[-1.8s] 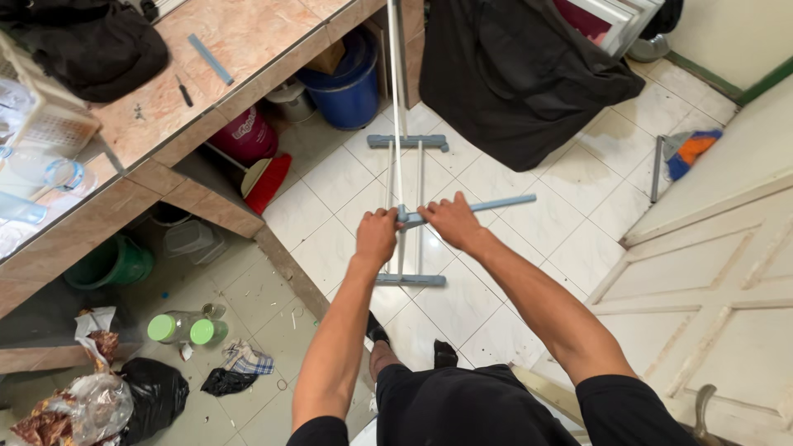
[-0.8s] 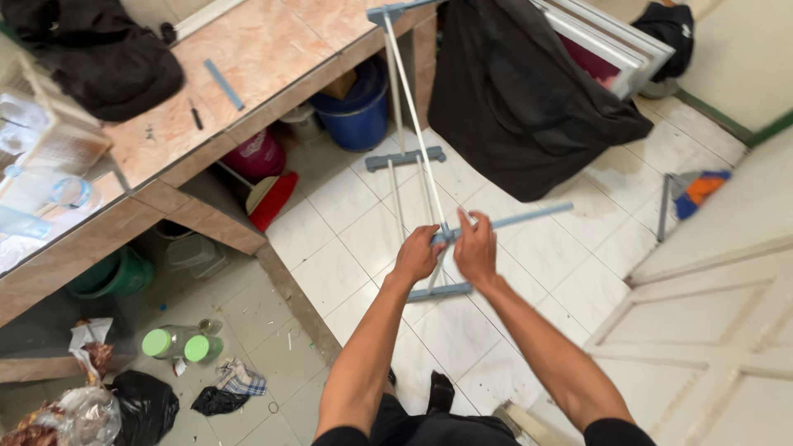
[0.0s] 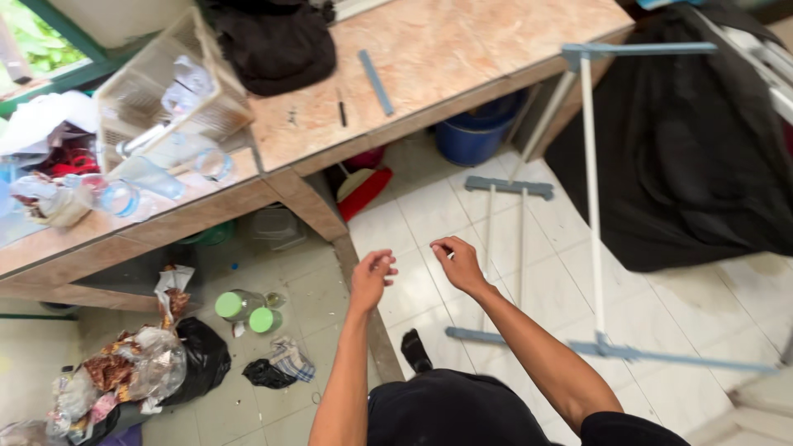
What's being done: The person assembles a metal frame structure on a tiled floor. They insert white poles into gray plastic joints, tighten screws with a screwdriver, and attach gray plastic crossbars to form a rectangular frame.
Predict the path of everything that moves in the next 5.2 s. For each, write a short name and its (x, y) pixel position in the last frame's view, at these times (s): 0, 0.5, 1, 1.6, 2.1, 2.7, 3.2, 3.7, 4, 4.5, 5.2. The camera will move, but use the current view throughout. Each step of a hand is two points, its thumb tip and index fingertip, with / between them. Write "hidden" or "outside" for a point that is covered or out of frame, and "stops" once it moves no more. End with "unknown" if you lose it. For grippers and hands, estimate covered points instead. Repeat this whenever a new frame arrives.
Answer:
gray plastic crossbar: (377, 82) (377, 82) (377, 82) (377, 62) (399, 57) (395, 12) outside outside outside (405, 17) (408, 43)
left hand: (387, 259)/(390, 252) (338, 179)/(344, 179) (361, 99)/(363, 99) (379, 85)/(381, 88) (372, 63)/(373, 66) (375, 3)/outside outside outside outside outside (398, 33)/(404, 28)
right hand: (435, 248)/(433, 245) (416, 179)/(417, 180) (399, 102)/(405, 104) (393, 97)/(398, 95) (417, 96)/(418, 98) (436, 61)/(434, 57) outside (477, 32)/(475, 34) (451, 52)/(447, 57) (439, 76)/(446, 77) (444, 105)/(452, 97)

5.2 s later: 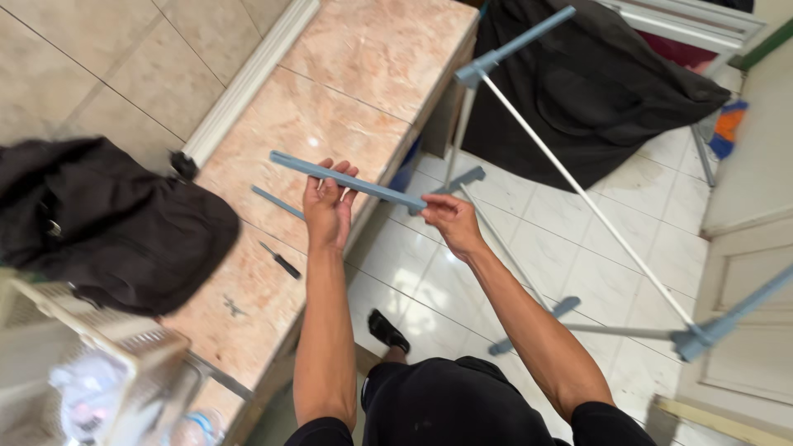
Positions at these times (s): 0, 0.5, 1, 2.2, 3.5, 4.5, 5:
gray plastic crossbar: (349, 181) (436, 272) (472, 302) (231, 340) (340, 257) (593, 219) (595, 179)
left hand: (331, 177)/(330, 164) (426, 285)/(422, 271) (474, 310)/(474, 280) (234, 328)/(233, 328) (352, 249)/(353, 252) (593, 229)/(586, 225) (594, 193)/(585, 188)
right hand: (424, 214)/(423, 198) (516, 284)/(513, 267) (504, 330)/(496, 317) (259, 307)/(265, 297) (357, 260)/(363, 257) (629, 273)/(630, 275) (641, 245)/(644, 245)

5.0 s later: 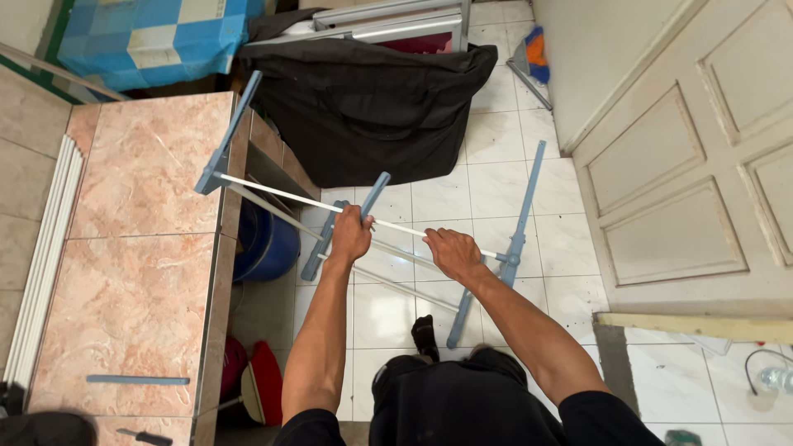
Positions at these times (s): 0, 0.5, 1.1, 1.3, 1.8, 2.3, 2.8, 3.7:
white pole frame with gray plastic joints: (365, 219) (345, 228) (373, 249) (385, 245) (369, 250) stops
gray plastic crossbar: (365, 207) (343, 220) (396, 245) (446, 258) (532, 285) (543, 301) (532, 271) (523, 263)
small metal screw: hidden hidden hidden hidden (535, 259) (573, 225) (533, 204) (508, 206)
left hand: (371, 218)/(364, 217) (353, 225)/(345, 230) (408, 243)/(400, 249) (454, 244)/(454, 250) (530, 263)/(531, 266) (540, 279)/(510, 258) (527, 244)/(505, 224) (511, 229)/(490, 211)
right hand: (426, 241)/(431, 237) (417, 221)/(416, 217) (456, 214)/(444, 214) (473, 225)/(459, 222) (552, 266)/(535, 259) (577, 227)/(573, 221) (542, 205)/(537, 203) (515, 205)/(510, 203)

